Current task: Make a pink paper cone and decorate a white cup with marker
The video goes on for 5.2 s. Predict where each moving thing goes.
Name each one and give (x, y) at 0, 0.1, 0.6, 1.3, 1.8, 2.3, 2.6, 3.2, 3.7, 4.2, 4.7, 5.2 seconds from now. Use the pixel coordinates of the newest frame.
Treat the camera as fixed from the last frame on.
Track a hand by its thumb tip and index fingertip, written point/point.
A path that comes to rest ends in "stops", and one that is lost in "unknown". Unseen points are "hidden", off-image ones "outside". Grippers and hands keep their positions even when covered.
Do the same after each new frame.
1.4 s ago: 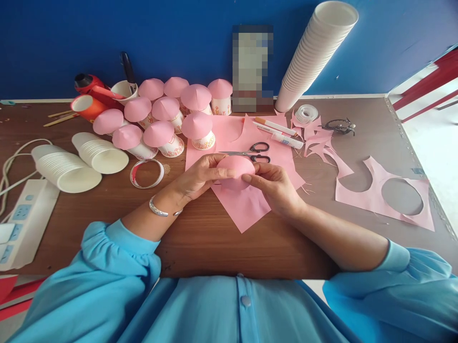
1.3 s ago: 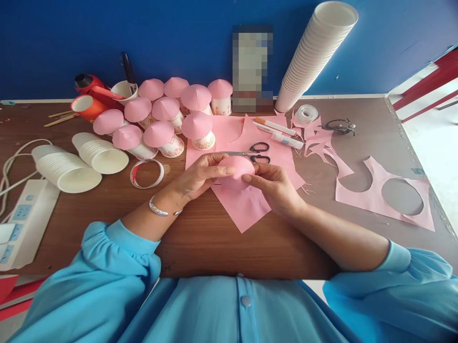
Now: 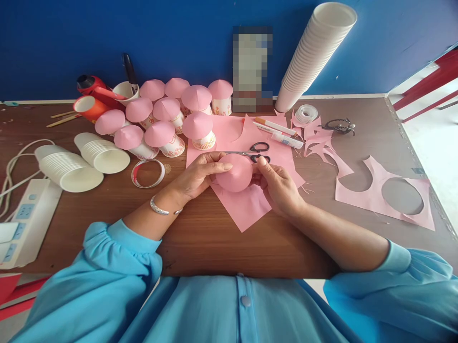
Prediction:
pink paper cone: (235, 171) (235, 171) (240, 166) (244, 166) (240, 165) (233, 176) (231, 179) (235, 181) (231, 189) (231, 177) (232, 176) (204, 168)
left hand: (233, 165)/(236, 166) (233, 166)/(234, 165) (219, 139)/(235, 157) (207, 142)/(225, 135) (221, 151)/(227, 152) (226, 170)/(221, 171) (226, 176)/(226, 175) (225, 166)/(226, 176) (232, 178)/(223, 185) (227, 168)/(224, 174) (231, 175)/(238, 174) (201, 170)/(200, 168)
right hand: (259, 157)/(247, 179) (265, 154)/(243, 177) (257, 159)/(256, 172) (260, 154)/(260, 168) (255, 162)/(254, 171) (243, 177)/(246, 181) (241, 179)/(244, 183) (244, 180)/(248, 184) (241, 176)/(247, 185) (241, 181)/(239, 165) (243, 177)/(244, 161) (240, 177)/(241, 168)

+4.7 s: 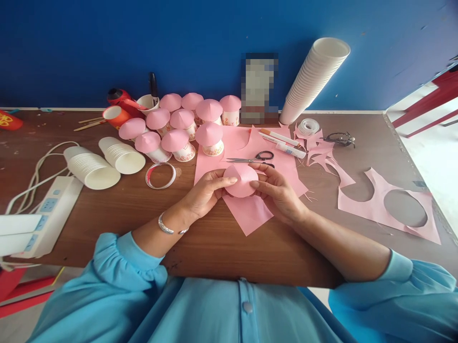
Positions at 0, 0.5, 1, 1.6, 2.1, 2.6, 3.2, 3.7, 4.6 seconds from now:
pink paper cone: (240, 179) (215, 172) (196, 169) stops
left hand: (240, 178)/(245, 178) (212, 173)/(210, 171) (196, 173)/(190, 163) (188, 180)/(190, 167) (223, 189)/(225, 185) (223, 189)/(226, 184) stops
right hand: (250, 181)/(251, 167) (248, 181)/(248, 174) (237, 200)/(236, 198) (241, 197)/(237, 195) (239, 190)/(241, 199) (243, 190)/(242, 195) (247, 189)/(243, 193) (244, 190)/(240, 193) (307, 149)/(304, 149)

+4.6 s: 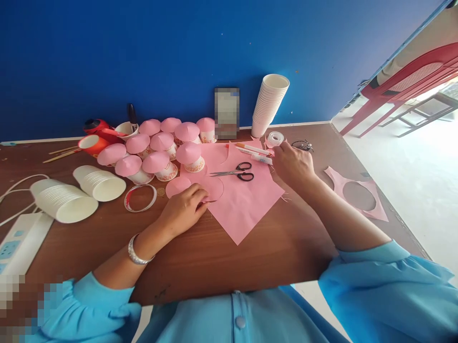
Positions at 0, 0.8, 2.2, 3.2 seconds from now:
black-handled scissors: (236, 172) (246, 155) (255, 160) (255, 160)
short stack of white paper cups: (99, 183) (99, 183) (99, 183) (177, 172)
left hand: (205, 200)/(207, 199) (232, 214)/(238, 194) (184, 183)/(192, 175) (193, 185)/(179, 131)
right hand: (275, 157)/(274, 158) (255, 157)/(253, 160) (256, 143)/(252, 136) (231, 189)/(213, 151)

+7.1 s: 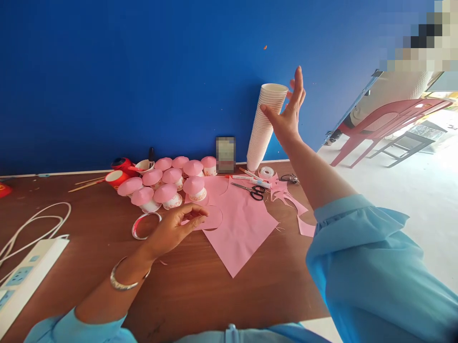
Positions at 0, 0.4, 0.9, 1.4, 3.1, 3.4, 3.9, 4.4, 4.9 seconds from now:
tall stack of white paper cups: hidden (263, 127) (263, 127) (263, 127) (267, 127) (260, 148) (263, 143) (279, 141) (280, 141)
medium stack of white paper cups: hidden hidden hidden hidden hidden (268, 110) (327, 54) (287, 143) (277, 151)
left hand: (208, 216)/(207, 216) (180, 216)/(181, 214) (110, 237)/(110, 231) (234, 118)/(243, 119) (256, 130)/(253, 114) (267, 139)/(254, 125) (267, 140)/(257, 129) (271, 131)/(279, 114) (280, 135)/(284, 139)

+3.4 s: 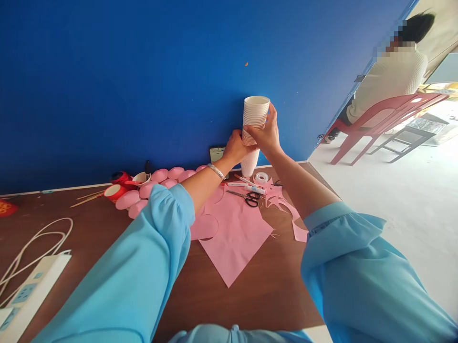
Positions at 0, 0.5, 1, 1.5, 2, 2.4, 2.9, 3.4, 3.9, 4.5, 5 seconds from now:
tall stack of white paper cups: (250, 157) (251, 153) (261, 155) (261, 156) (261, 156) (261, 156) (252, 152) stops
medium stack of white paper cups: (255, 120) (302, 71) (278, 149) (269, 157) (266, 163) (267, 157) stops
single white paper cup: hidden hidden hidden hidden hidden hidden (256, 135) (254, 130) (231, 148) (225, 213) (212, 226)
left hand: (258, 146)/(245, 134) (258, 147)/(247, 137) (259, 140)/(265, 124) (269, 143)/(274, 147) (273, 146)/(273, 149) (251, 132)/(251, 135) (249, 135)/(248, 141) (248, 126)/(249, 132) (214, 145)/(211, 152) (183, 218)/(182, 215) (215, 244)/(212, 214)
right hand: (243, 125)/(264, 99) (281, 89)/(322, 46) (270, 155)/(285, 140) (258, 160)/(270, 146) (262, 153)/(278, 135) (251, 145)/(265, 122) (248, 137)/(256, 122) (250, 140)/(257, 120) (241, 167)/(255, 133) (226, 219)/(228, 199) (213, 234)/(218, 214)

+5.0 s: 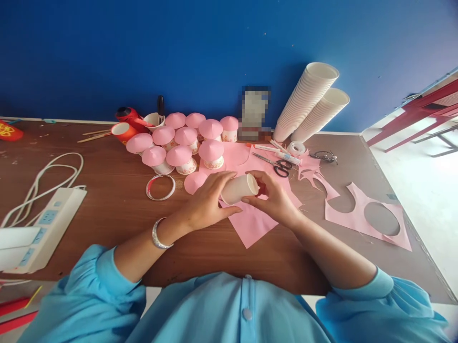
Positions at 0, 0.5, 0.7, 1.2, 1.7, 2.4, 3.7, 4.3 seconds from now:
single white paper cup: (239, 189) (235, 186) (234, 192) (229, 188) (229, 187) (234, 187) stops
white marker with orange cap: (281, 147) (281, 147) (281, 147) (281, 147) (281, 147) (281, 147) hidden (262, 142)
left hand: (240, 208)/(241, 176) (243, 199)/(240, 182) (239, 203)/(236, 173) (237, 198)/(229, 165) (235, 197)/(228, 166) (237, 200)/(225, 164) (244, 175)/(253, 169) (240, 170)/(246, 161)
right hand: (241, 198)/(245, 177) (246, 192)/(243, 176) (246, 193)/(241, 182) (268, 172)/(262, 168) (287, 160)/(284, 158) (286, 156)/(283, 154) (273, 149)/(268, 148) (271, 149)/(268, 149)

